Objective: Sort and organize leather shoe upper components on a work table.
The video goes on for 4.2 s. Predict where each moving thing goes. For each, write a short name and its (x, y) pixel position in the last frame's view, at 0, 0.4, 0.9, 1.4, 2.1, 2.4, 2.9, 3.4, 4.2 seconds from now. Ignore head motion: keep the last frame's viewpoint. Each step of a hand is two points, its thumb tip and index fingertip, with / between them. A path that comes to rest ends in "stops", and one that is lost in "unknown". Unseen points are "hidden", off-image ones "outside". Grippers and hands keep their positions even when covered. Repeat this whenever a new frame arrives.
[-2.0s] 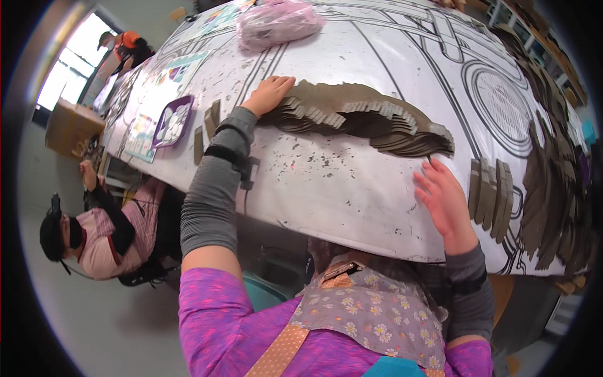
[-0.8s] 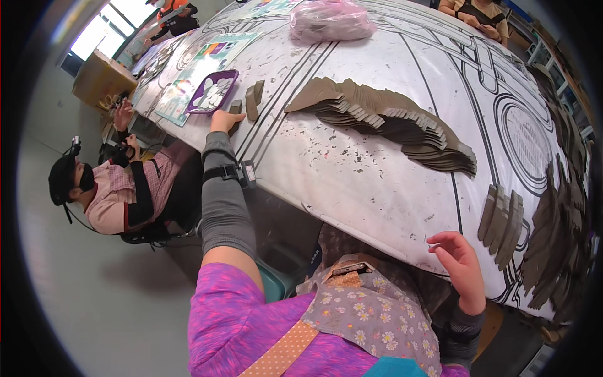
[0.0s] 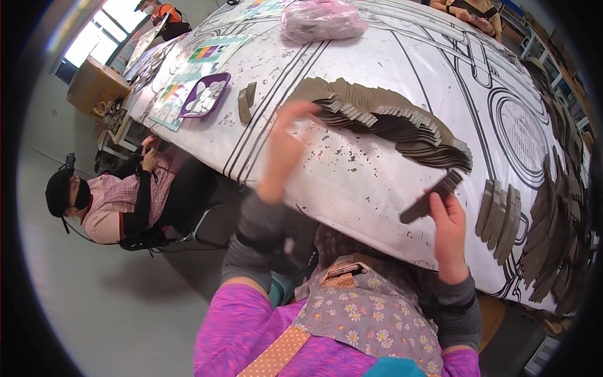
bundle of brown leather straps: (431, 197) (464, 238) (462, 236) (505, 241) (476, 211) (481, 218) stops
bundle of brown leather straps: (246, 103) (244, 103) (240, 108) (224, 106) (380, 184) (428, 197) (469, 217) (518, 234) (518, 226)
left hand: (315, 125)/(312, 108) (246, 97)/(238, 106) (241, 99)/(237, 102) (229, 97)/(223, 96) (380, 189)/(378, 169) (427, 203)/(427, 187) (464, 220)/(464, 202) (440, 227)/(449, 205) (288, 257)/(293, 249)
right hand: (434, 194)/(425, 188) (469, 235)/(462, 230) (462, 236)/(458, 228) (507, 239)/(510, 229) (479, 210)/(488, 210) (481, 219)/(485, 219) (458, 231)/(470, 215) (521, 227)/(523, 220) (423, 317)/(424, 315)

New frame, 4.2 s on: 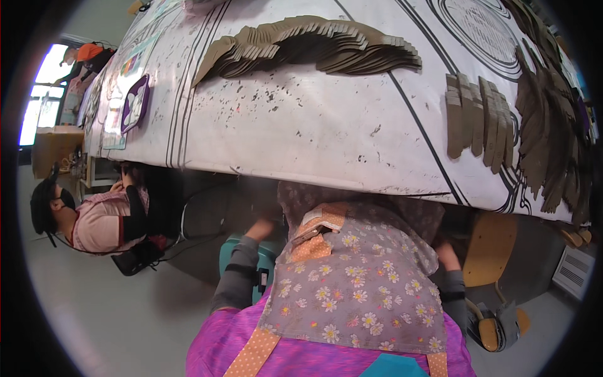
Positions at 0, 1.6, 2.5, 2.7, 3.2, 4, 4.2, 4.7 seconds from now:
scalloped brown leather shoe panel: hidden hidden (205, 56) (205, 63) (187, 58) (352, 134) (346, 131) (332, 123)
left hand: (271, 219)/(274, 210) (264, 217)/(265, 217) (215, 85)/(216, 76) (211, 74)/(208, 65) (172, 69)/(173, 67) (353, 165)/(356, 148) (360, 171)/(370, 154) (343, 158)/(357, 144)

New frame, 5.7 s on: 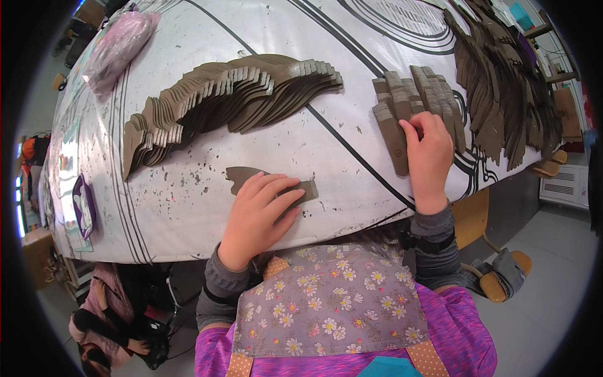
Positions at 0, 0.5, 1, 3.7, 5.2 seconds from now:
single brown leather strap: hidden hidden (415, 120) (341, 186) (346, 182)
right hand: (404, 124)/(414, 122) (406, 122)/(414, 113) (406, 121)/(412, 114) (337, 200)/(337, 189) (350, 191)/(356, 169)

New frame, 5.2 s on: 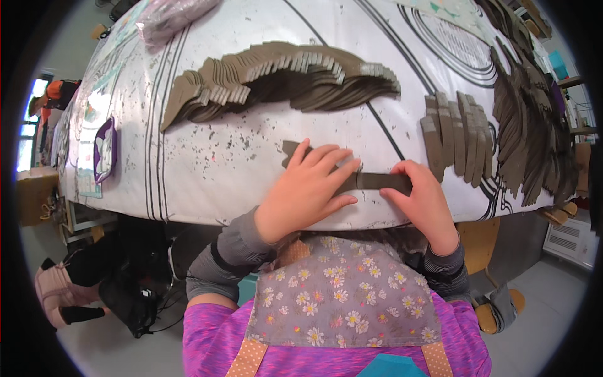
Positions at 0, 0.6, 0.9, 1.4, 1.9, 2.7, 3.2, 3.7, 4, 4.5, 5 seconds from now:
scalloped brown leather shoe panel: (311, 162) (358, 134) (465, 124) outside (429, 67) (411, 102) (493, 48) (527, 155) (524, 174) hidden hidden
single brown leather strap: (386, 182) (414, 117) hidden hidden hidden (452, 16) hidden hidden (585, 168) hidden hidden
left hand: (350, 201)/(360, 161) (361, 134)/(359, 126) (280, 35)/(292, 5) outside outside (399, 56)/(396, 41) (319, 105)/(329, 84) (296, 126)/(306, 114) (290, 131)/(297, 119) (281, 117)/(283, 107) (188, 114)/(176, 92)
right hand: (388, 191)/(397, 172) (449, 114)/(444, 93) unknown

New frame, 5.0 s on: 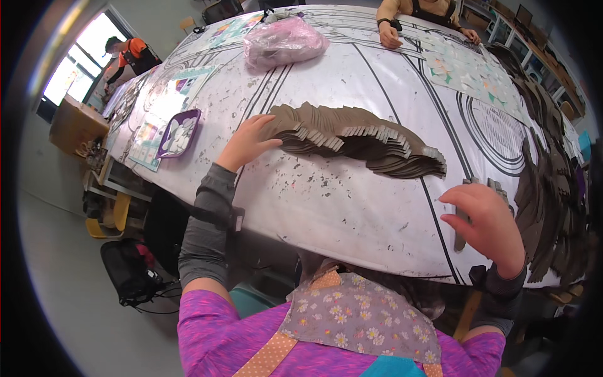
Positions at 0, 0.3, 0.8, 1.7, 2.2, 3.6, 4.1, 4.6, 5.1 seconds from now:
small stack of brown leather shoe panels: (270, 127) (280, 123) (352, 22) (401, 21) hidden hidden hidden hidden hidden
scalloped brown leather shoe panel: hidden hidden hidden hidden (292, 141) (286, 127) (276, 138) (324, 189) (368, 220)
left hand: (276, 139)/(269, 117) (275, 139)/(274, 122) (329, 25)/(328, 20) (385, 27)/(372, 20) (299, 134)/(314, 115) (297, 142)/(293, 116) (293, 137)/(293, 119) (326, 194)/(331, 174) (373, 250)/(387, 228)
right hand: (448, 218)/(448, 200) (441, 250)/(441, 234) (418, 261)/(421, 256) (417, 267)/(421, 268) (421, 262)/(425, 261) (427, 254)/(431, 255) unknown

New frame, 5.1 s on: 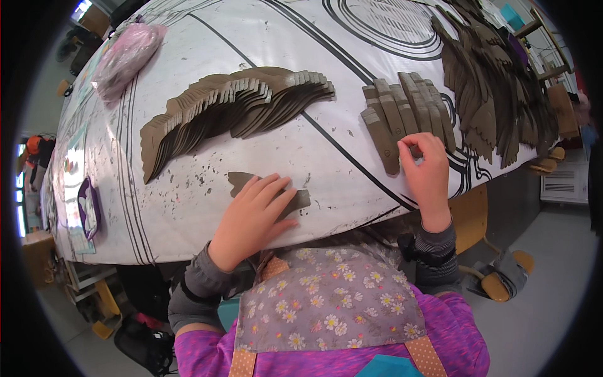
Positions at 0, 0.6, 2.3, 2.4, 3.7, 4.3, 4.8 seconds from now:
single brown leather strap: hidden (421, 129) (423, 138) (426, 146) (331, 197) stops
left hand: (291, 220)/(293, 191) (283, 225)/(286, 198) (284, 225)/(286, 201) (284, 226)/(288, 204) (289, 221)/(299, 203) (289, 221)/(305, 194) (286, 226)/(313, 205)
right hand: (402, 146)/(406, 145) (411, 127)/(419, 125) (418, 129)/(429, 133) (415, 143)/(429, 143) (334, 209)/(330, 200) stops

